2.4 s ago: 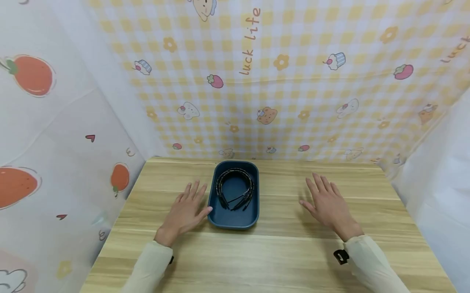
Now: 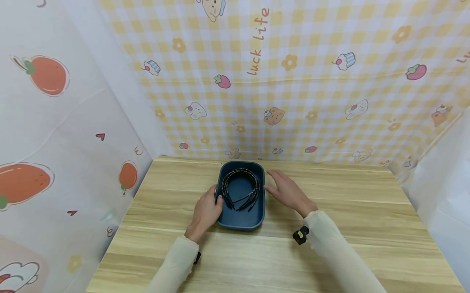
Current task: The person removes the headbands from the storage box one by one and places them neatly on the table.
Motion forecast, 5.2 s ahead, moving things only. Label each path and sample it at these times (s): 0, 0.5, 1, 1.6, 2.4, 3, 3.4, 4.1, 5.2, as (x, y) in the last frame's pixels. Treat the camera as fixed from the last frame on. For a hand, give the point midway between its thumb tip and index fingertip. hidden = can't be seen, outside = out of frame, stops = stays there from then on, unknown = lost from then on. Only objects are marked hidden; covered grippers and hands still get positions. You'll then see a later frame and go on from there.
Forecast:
black toothed headband: (242, 187) (242, 187) (242, 187) (242, 187) (241, 186) (241, 186) (241, 186) (247, 186) (268, 183)
right hand: (264, 178) (254, 174) (249, 172) (244, 172) (245, 177) (245, 176) (247, 175) (254, 171) (275, 168)

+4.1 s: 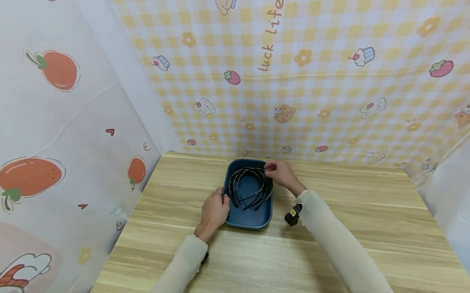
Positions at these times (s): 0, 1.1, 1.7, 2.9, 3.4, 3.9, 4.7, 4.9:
black toothed headband: (255, 185) (277, 183) (286, 182) (294, 184) (292, 187) (292, 191) stops
right hand: (262, 170) (285, 167) (293, 167) (302, 171) (301, 174) (301, 178) stops

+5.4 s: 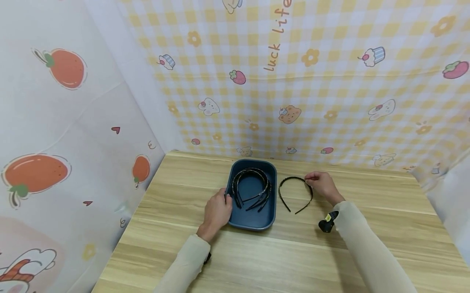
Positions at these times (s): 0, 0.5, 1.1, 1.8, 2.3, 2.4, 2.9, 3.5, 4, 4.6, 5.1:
right hand: (304, 180) (301, 169) (278, 162) (262, 164) (255, 168) (255, 168) (256, 168) (258, 169) (258, 172) (258, 173) (261, 170)

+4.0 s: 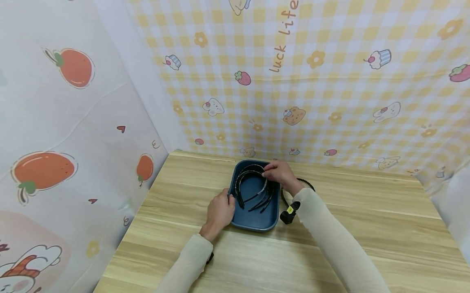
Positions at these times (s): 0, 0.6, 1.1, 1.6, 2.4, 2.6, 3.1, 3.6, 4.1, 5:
black and silver wavy headband: (252, 182) (253, 183) (254, 180) (255, 175) (256, 166) (256, 163) (260, 159) (269, 162) (279, 167) (293, 172)
right hand: (261, 172) (262, 173) (265, 171) (266, 167) (269, 160) (270, 159) (274, 155) (282, 156) (293, 161) (308, 166)

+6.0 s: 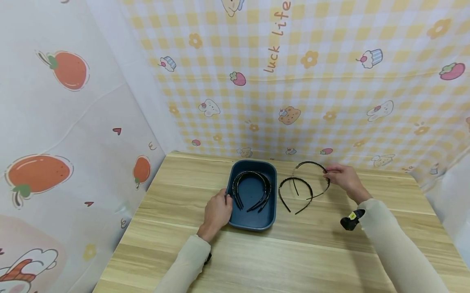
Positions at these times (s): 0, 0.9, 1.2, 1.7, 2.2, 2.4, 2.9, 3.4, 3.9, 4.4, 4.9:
black and silver wavy headband: (311, 180) (328, 189) (331, 192) (332, 195) stops
right hand: (324, 171) (339, 179) (343, 182) (343, 185) (343, 187) (343, 187) (344, 187) (343, 186) (344, 186) (342, 183) (331, 175)

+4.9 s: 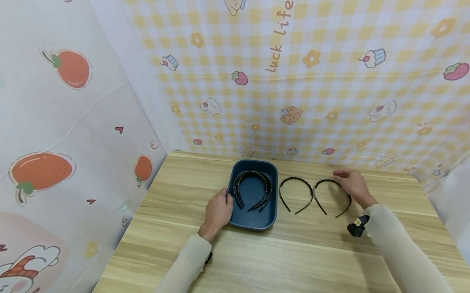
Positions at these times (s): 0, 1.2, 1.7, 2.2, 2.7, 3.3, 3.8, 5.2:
right hand: (332, 175) (286, 167) (273, 168) (263, 172) (258, 171) (254, 174) (254, 175) (255, 179)

